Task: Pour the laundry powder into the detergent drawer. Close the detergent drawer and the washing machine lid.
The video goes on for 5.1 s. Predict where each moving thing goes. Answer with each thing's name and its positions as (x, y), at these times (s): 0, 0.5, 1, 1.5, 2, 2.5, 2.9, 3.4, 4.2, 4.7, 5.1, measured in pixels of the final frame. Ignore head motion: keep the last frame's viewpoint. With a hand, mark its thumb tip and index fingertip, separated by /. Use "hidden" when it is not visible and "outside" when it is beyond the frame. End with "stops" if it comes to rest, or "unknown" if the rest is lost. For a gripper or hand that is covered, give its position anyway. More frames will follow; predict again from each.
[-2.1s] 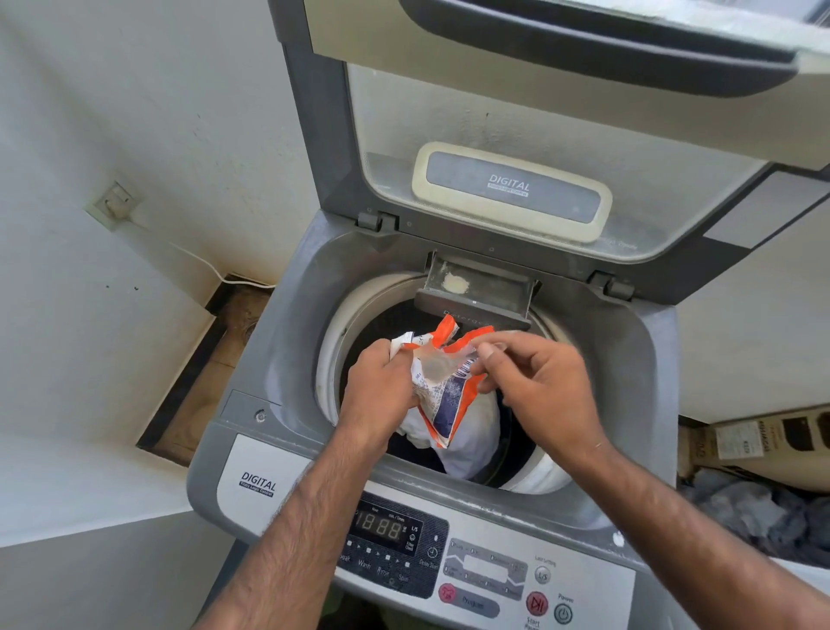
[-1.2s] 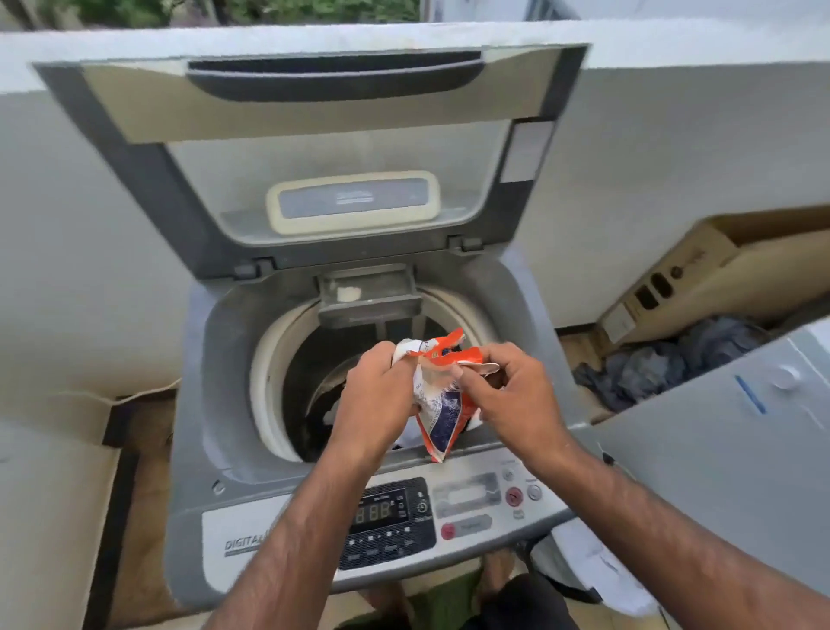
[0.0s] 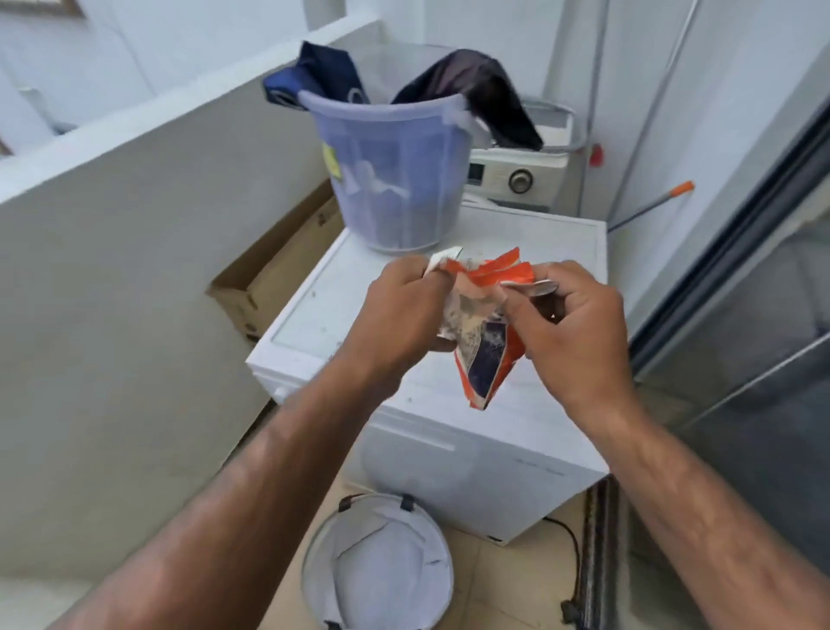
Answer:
orange and white detergent packet: (482, 325) (548, 274) (541, 325) (525, 311) hidden hidden hidden hidden hidden hidden hidden
left hand: (440, 270)/(469, 288) (532, 235)/(535, 253) (538, 302)/(540, 300) (456, 312)/(457, 306) (110, 431)/(119, 407) outside outside outside outside outside unknown
right hand: (499, 288)/(504, 282) (562, 245)/(565, 242) (557, 311)/(550, 312) (551, 286)/(563, 277) (176, 389)/(191, 357) outside outside outside outside outside unknown

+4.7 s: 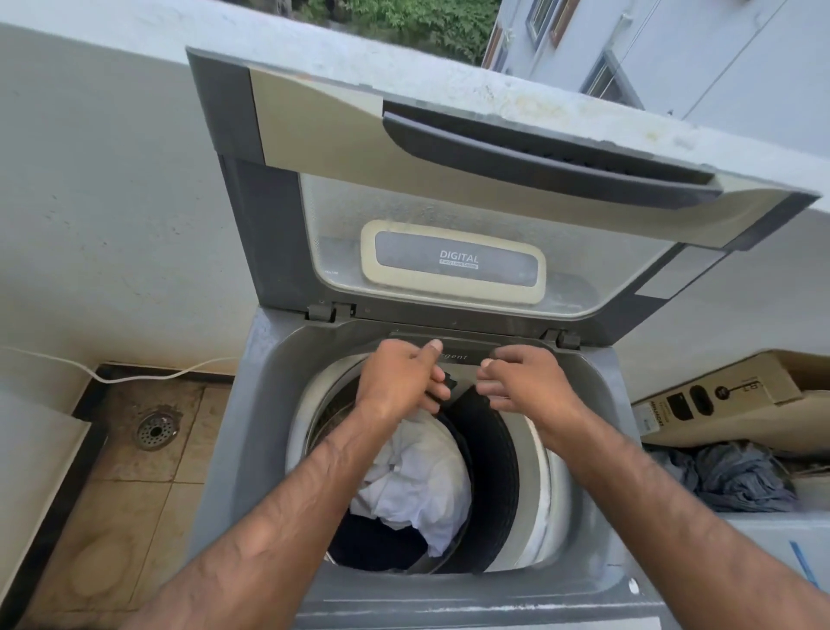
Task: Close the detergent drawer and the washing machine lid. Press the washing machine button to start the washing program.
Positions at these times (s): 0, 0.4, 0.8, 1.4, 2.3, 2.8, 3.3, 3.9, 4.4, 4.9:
folding washing machine lid with window: (480, 218) (478, 215) (479, 227) (480, 248) (455, 419) (448, 429) (450, 434) (459, 445) stops
left hand: (437, 337)/(442, 380) (573, 206)/(552, 207) (552, 186)/(518, 188) (589, 216)/(551, 247) (491, 498)/(466, 517) (463, 523)/(456, 574) (459, 522)/(443, 557) (470, 573)/(433, 553) outside/(403, 609) outside
right hand: (483, 363)/(488, 355) (631, 232)/(616, 190) (570, 206)/(573, 186) (614, 244)/(605, 246) (517, 532)/(518, 535) (488, 548)/(487, 553) (479, 550)/(482, 549) outside/(576, 563) outside outside

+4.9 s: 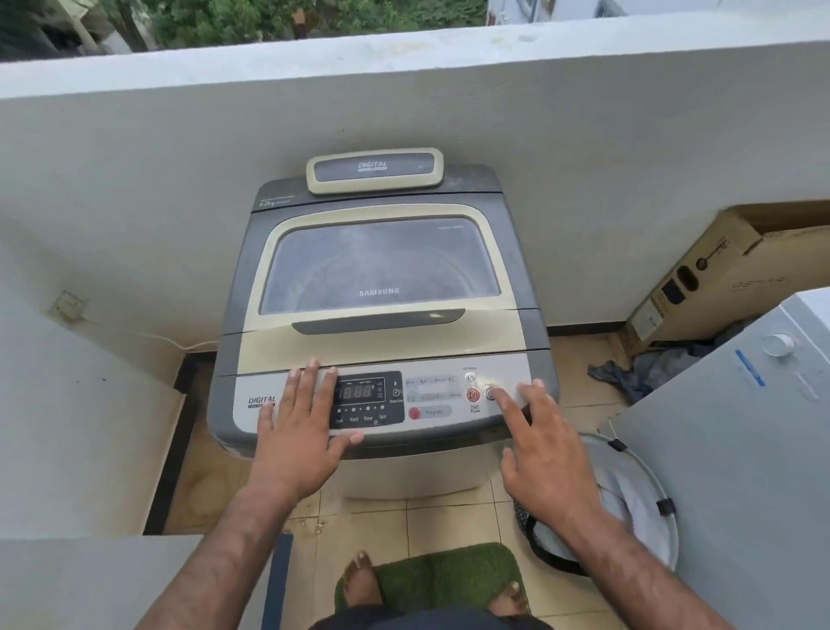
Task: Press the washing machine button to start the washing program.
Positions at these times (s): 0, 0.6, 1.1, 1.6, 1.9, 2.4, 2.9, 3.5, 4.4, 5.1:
right hand: (505, 451)/(500, 385) (504, 467)/(498, 393) (512, 470)/(498, 396) (505, 456)/(496, 387) (495, 449)/(495, 384) (437, 459)/(414, 404) (437, 476)/(415, 407) (443, 479)/(426, 425) (421, 450)/(413, 405) (423, 454)/(413, 407)

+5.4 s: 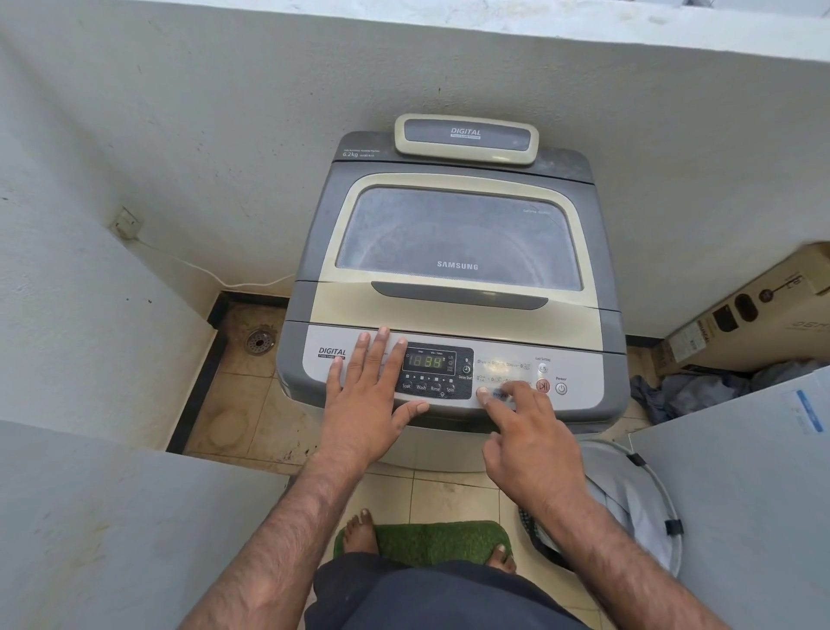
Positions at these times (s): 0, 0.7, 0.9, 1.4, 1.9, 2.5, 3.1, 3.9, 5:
right hand: (491, 433)/(484, 387) (493, 436)/(483, 388) (493, 436)/(484, 387) (490, 431)/(482, 384) (495, 440)/(483, 392) (498, 456)/(487, 395) (535, 447)/(533, 388) (527, 455)/(523, 383) (527, 451)/(528, 379)

